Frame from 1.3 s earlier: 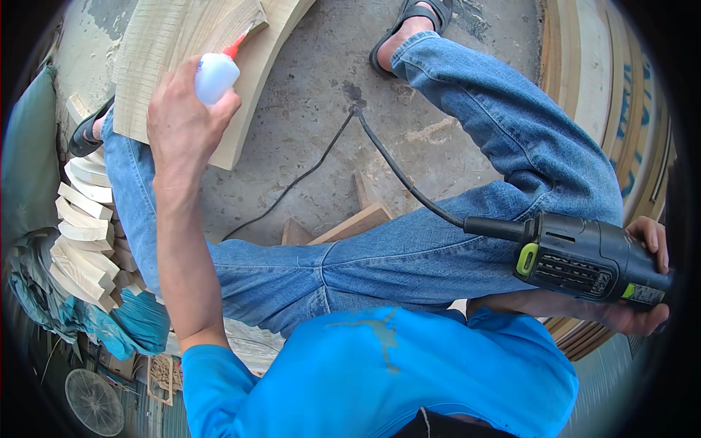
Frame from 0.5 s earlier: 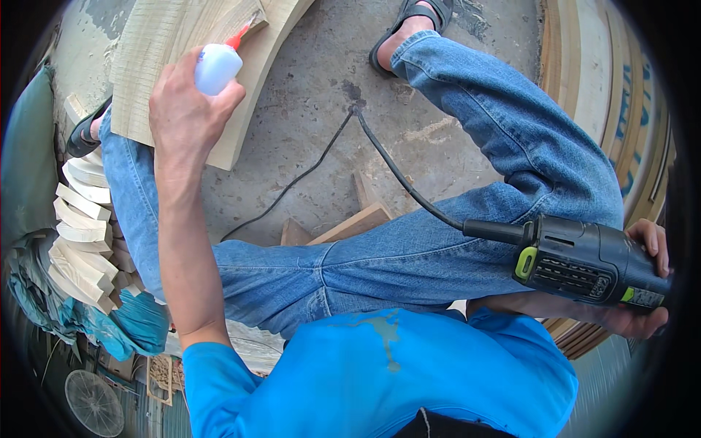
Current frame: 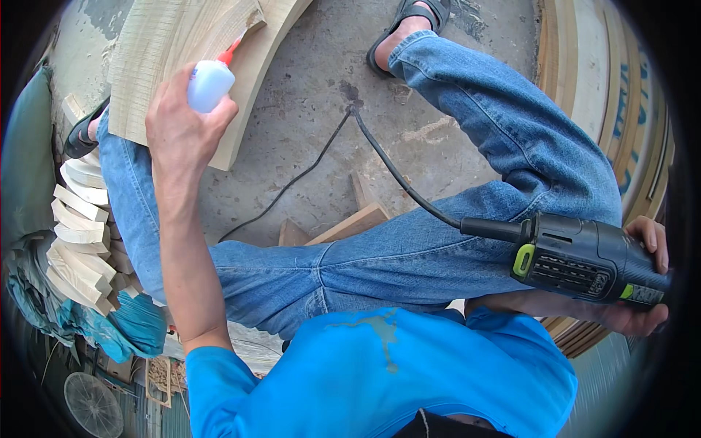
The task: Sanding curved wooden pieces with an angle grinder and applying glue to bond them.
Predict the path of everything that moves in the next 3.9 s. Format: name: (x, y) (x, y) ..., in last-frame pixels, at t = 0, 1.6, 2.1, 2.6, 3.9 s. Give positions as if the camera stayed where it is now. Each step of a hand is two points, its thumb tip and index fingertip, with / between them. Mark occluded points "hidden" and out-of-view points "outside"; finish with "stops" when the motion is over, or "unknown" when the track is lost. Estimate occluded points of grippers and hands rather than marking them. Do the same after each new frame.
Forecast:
curved wooden piece: (205, 44) (205, 44) (205, 44) (205, 44) (177, 72)
black and green angle grinder: (592, 261) (632, 226) hidden hidden (589, 280)
left hand: (223, 98)/(199, 64) (121, 237)/(128, 229) (123, 52)/(105, 62) (106, 64)/(107, 67) (252, 40)/outside

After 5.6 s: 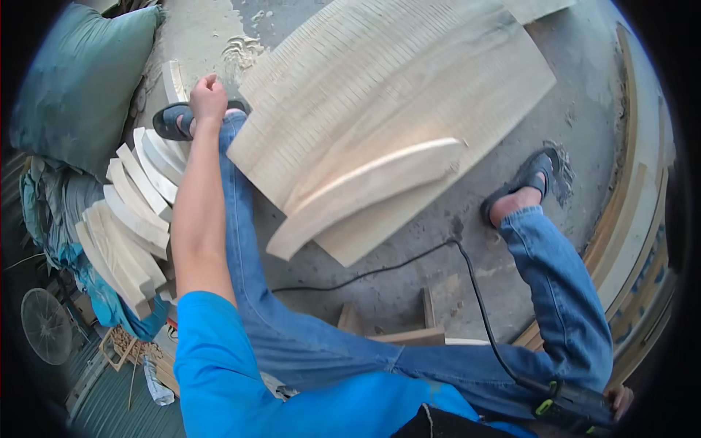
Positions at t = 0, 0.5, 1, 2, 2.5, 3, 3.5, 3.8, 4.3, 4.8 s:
curved wooden piece: (359, 188) (359, 188) (359, 188) (348, 179) (339, 177) (341, 177) (343, 183) stops
black and green angle grinder: hidden hidden (584, 415) (570, 413) (564, 413) (563, 410) (567, 406) (566, 407) (568, 404) (566, 401)
left hand: (219, 75)/(214, 73) (240, 44)/(234, 44) (213, 70)/(213, 72) (399, 169)/(428, 163) (386, 171)/(421, 159) (389, 168)/(428, 152) (402, 179)/(444, 164) (396, 171)/(433, 149) (396, 175)/(445, 160) (426, 158)/(428, 121)

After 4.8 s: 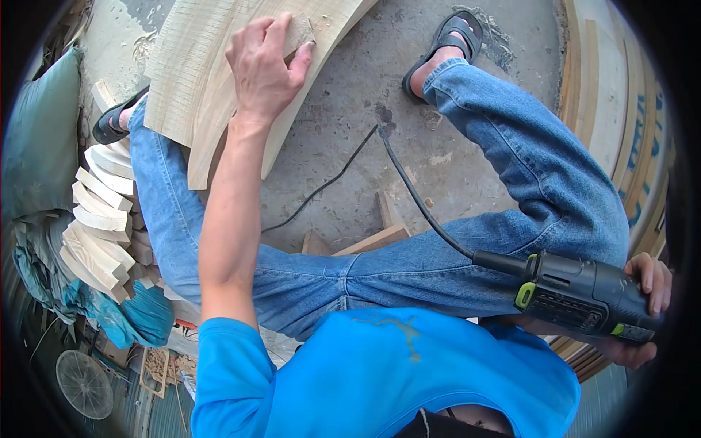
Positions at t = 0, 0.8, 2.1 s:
left hand: (307, 47)/(290, 14) (313, 42)/(290, 15) (273, 51)/(277, 21)

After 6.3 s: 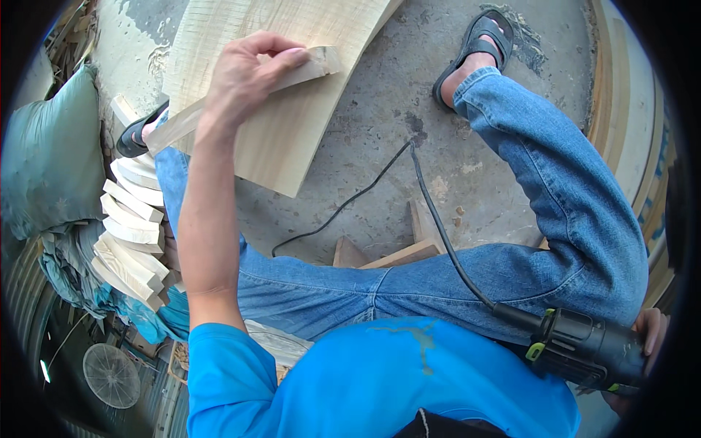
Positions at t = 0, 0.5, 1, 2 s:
curved wooden piece: (232, 96) (227, 94) (237, 97) (244, 113)
black and green angle grinder: hidden (595, 341) (590, 347) (609, 316)
left hand: (312, 53)/(303, 52) (290, 88)/(283, 37) (296, 63)/(288, 32) (317, 56)/(298, 29)

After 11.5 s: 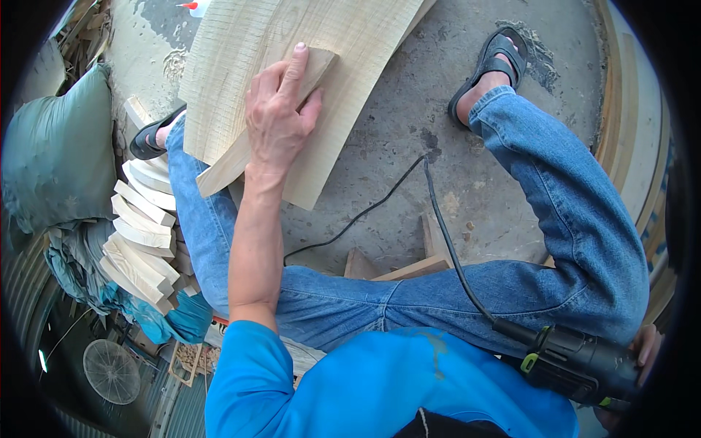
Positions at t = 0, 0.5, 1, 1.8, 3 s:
curved wooden piece: (263, 129) (258, 134) (260, 130) (265, 127) (274, 138)
black and green angle grinder: hidden hidden hidden (598, 333) (316, 183)
left hand: (317, 93)/(305, 43) (315, 92)/(286, 41) (316, 90)/(297, 45) (329, 82)/(322, 39) (239, 192)/(229, 166)

